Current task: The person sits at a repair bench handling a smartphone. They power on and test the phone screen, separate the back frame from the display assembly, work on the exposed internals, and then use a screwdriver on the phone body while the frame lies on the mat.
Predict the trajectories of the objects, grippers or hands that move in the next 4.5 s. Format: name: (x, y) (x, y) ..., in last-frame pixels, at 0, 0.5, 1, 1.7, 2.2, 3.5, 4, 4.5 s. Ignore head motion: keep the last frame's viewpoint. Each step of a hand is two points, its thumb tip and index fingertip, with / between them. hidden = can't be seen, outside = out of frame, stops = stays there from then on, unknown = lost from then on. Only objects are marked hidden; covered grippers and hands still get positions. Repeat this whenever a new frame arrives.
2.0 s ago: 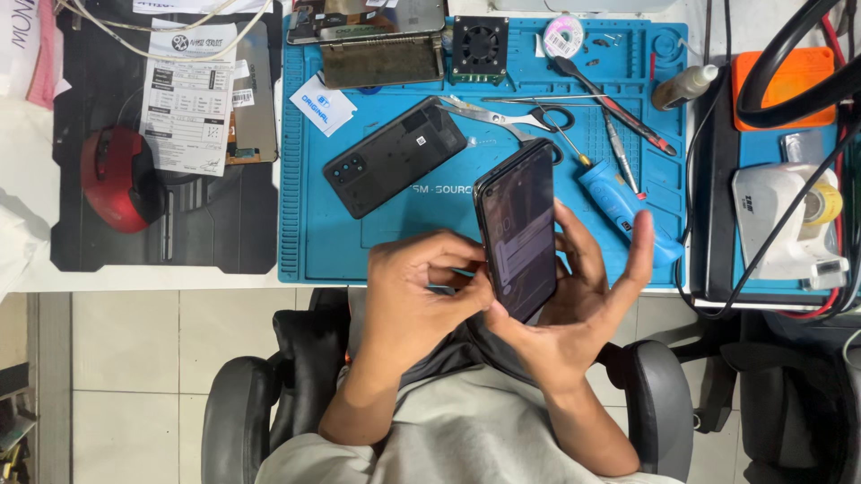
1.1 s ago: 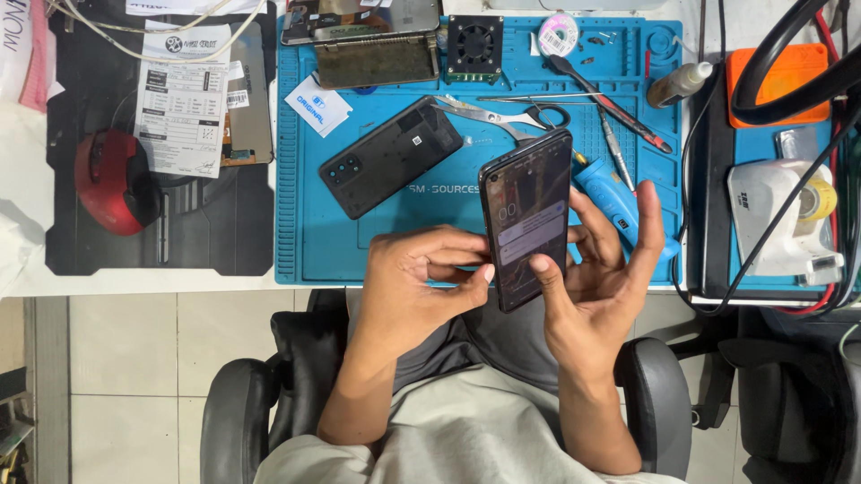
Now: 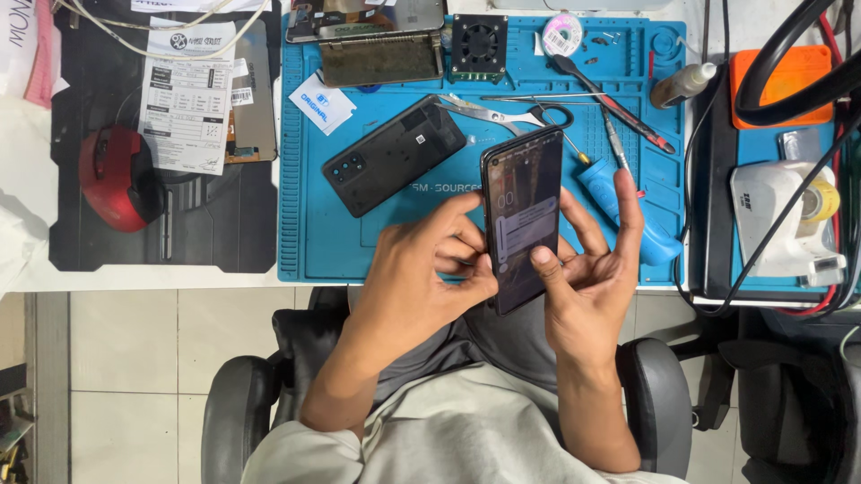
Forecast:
black smartphone display assembly: (523, 218) (516, 224) (518, 225) (529, 234) (525, 240) (527, 238) (520, 242) (516, 232)
left hand: (491, 267)/(486, 202) (502, 264)/(484, 197) (496, 250)/(488, 203) (481, 239)/(478, 225) (477, 246)/(484, 230) (480, 249)/(472, 222) (461, 241)/(479, 168) (470, 229)/(465, 178)
right hand: (536, 250)/(625, 179) (535, 249)/(585, 180) (535, 251)/(596, 181) (541, 266)/(640, 194) (540, 270)/(640, 193) (541, 269)/(653, 202) (540, 277)/(667, 210) (487, 305)/(630, 210)

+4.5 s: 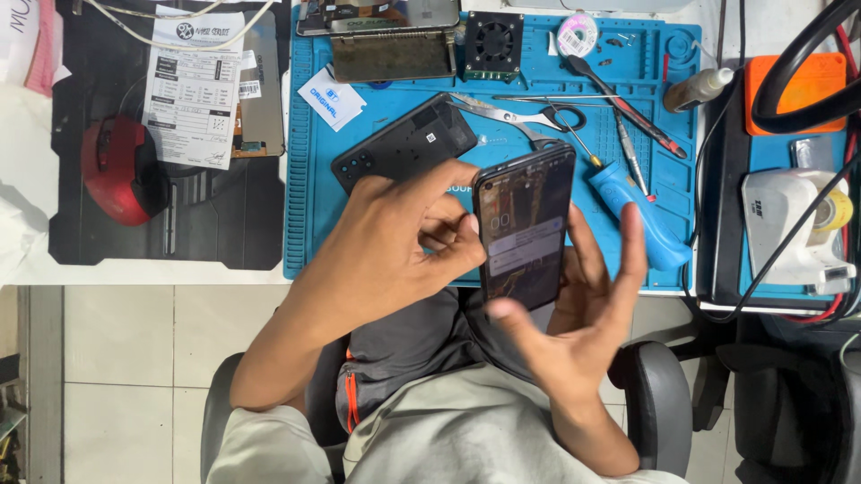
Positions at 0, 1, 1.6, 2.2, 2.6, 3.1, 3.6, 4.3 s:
black smartphone display assembly: (525, 234) (526, 241) (471, 236) (477, 254) (481, 261) (479, 264) (492, 270) (486, 260)
left hand: (479, 230)/(475, 178) (466, 218)/(491, 154) (485, 205)/(458, 123) (482, 246)/(457, 151) (481, 260)/(461, 160) (488, 267)/(462, 164) (528, 310)/(487, 190) (454, 261)/(460, 164)
right hand: (494, 306)/(640, 215) (473, 299)/(666, 250) (518, 305)/(580, 218) (524, 283)/(600, 198) (528, 280)/(603, 188) (527, 299)/(560, 207) (544, 271)/(564, 206) (540, 274)/(551, 264)

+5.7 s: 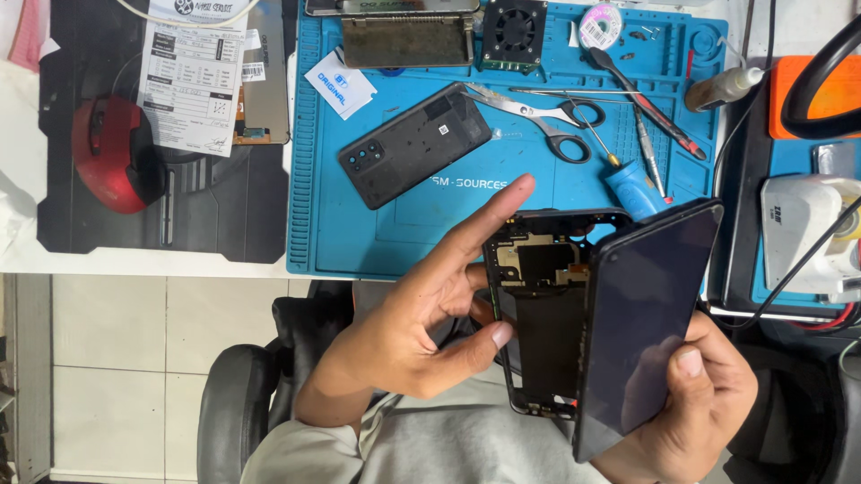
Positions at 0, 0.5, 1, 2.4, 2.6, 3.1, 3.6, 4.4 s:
black smartphone display assembly: (646, 327) (635, 331) (613, 302) (593, 315) (581, 301) (561, 282) (551, 266) (546, 270)
black phone back frame: (545, 312) (550, 316) (548, 303) (544, 236) (542, 227) (532, 209) (524, 190) (522, 199)
left hand: (498, 335)/(501, 196) (505, 355)/(508, 200) (539, 361)/(495, 182) (535, 356)/(511, 203) (533, 365)/(524, 223) (542, 348)/(506, 187) (541, 317)/(503, 154) (525, 333)/(505, 173)
right hand: (686, 355)/(648, 335) (680, 336)/(649, 346) (650, 298)/(614, 305) (660, 342)/(651, 340) (644, 317)/(635, 325) (605, 283)/(603, 287) (594, 264)/(594, 266) (599, 273)/(584, 291)

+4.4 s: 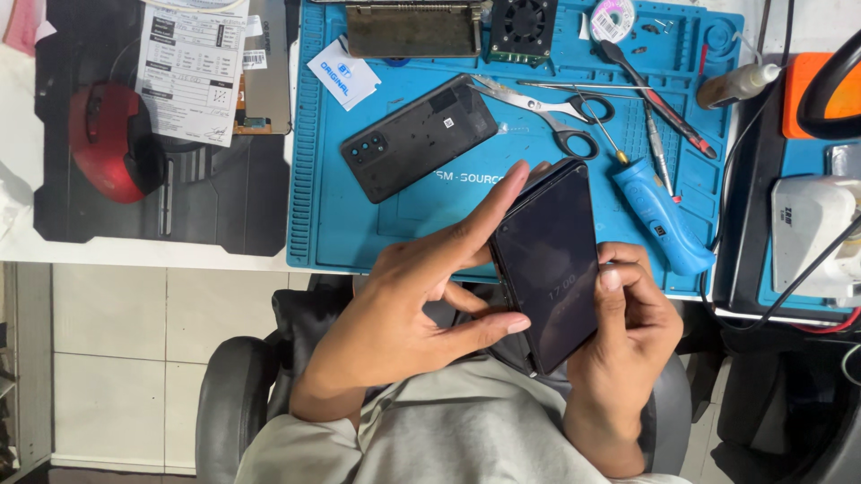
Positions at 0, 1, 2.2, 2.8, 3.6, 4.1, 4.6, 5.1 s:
black smartphone display assembly: (549, 268) (551, 274) (594, 287) (631, 330) (655, 340) (660, 338) (680, 359) (660, 375)
black phone back frame: (527, 195) (513, 218) (526, 264) (544, 289) (550, 295) (550, 290) (557, 272) (541, 272)
left hand: (527, 331)/(512, 169) (512, 323)/(513, 173) (495, 306)/(507, 166) (491, 314)/(517, 181) (497, 324)/(517, 192) (496, 325)/(518, 194) (502, 283)/(488, 163) (492, 258)/(474, 174)
right hand: (603, 271)/(586, 289) (611, 279)/(581, 281) (615, 278)/(571, 278) (657, 317)/(606, 299) (640, 347)/(621, 317) (648, 337)/(620, 344) (663, 357)/(641, 319) (668, 351)/(622, 337)

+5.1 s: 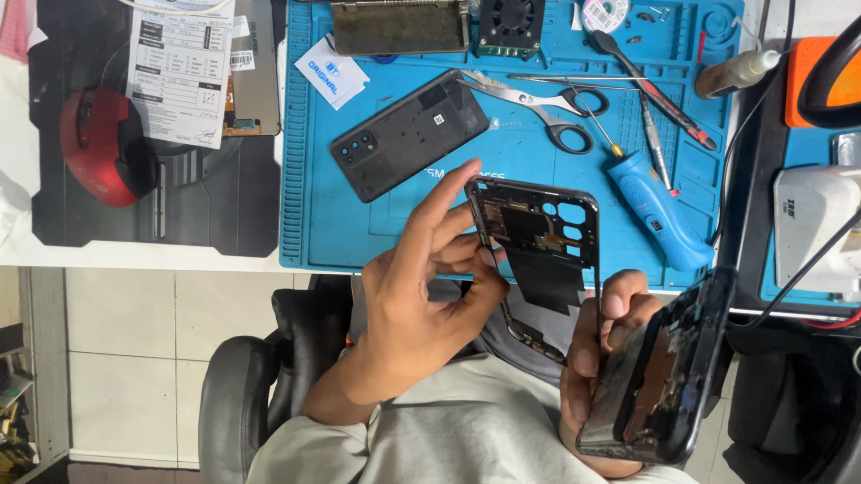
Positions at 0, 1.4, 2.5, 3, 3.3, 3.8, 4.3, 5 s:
black smartphone display assembly: (659, 372) (658, 373) (706, 340) (715, 343) (702, 355) (677, 367) (685, 364) (709, 375)
black phone back frame: (535, 269) (534, 271) (547, 274) (548, 275) (549, 276) (541, 278) (545, 278) (549, 284)
left hand: (486, 256)/(464, 171) (489, 252)/(470, 166) (477, 242)/(475, 176) (478, 249)/(475, 180) (486, 269)/(477, 173) (487, 265)/(472, 168) (483, 272)/(476, 170) (484, 274)/(477, 176)
right hand: (667, 348)/(620, 334) (680, 345)/(624, 337) (694, 350)/(631, 321) (694, 332)/(639, 316) (697, 331)/(628, 315) (673, 333)/(620, 346) (681, 335)/(630, 319) (639, 319)/(622, 347)

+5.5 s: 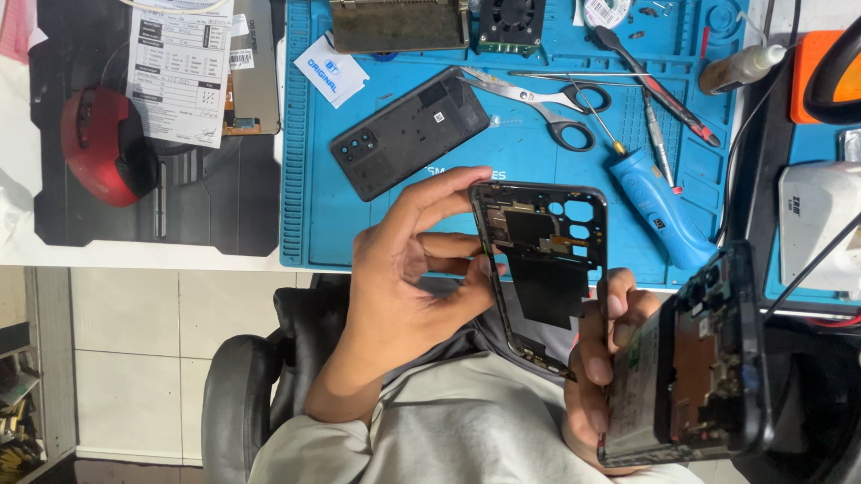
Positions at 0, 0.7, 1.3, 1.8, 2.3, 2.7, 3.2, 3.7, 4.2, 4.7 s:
black smartphone display assembly: (686, 366) (670, 330) (682, 337) (666, 319) (670, 319) (674, 323) (651, 236) (600, 242) (684, 259) (667, 249)
black phone back frame: (542, 278) (546, 264) (549, 270) (549, 263) (550, 264) (550, 268) (522, 215) (502, 225) (496, 266) (497, 271)
left hand: (490, 270)/(473, 169) (475, 244)/(478, 162) (482, 249)/(478, 172) (478, 251)/(466, 154) (480, 252)/(475, 167) (480, 256)/(478, 173) (432, 202)/(416, 140) (423, 174)/(454, 160) (418, 164)/(473, 160) (418, 165)/(471, 167)
right hand: (663, 328)/(618, 324) (656, 331)/(626, 295) (659, 347)/(625, 310) (650, 313)/(622, 323) (673, 307)/(626, 321) (666, 318)/(631, 320) (675, 264)/(631, 256) (645, 248)/(603, 259) (666, 269)/(646, 272) (680, 257)/(637, 267)

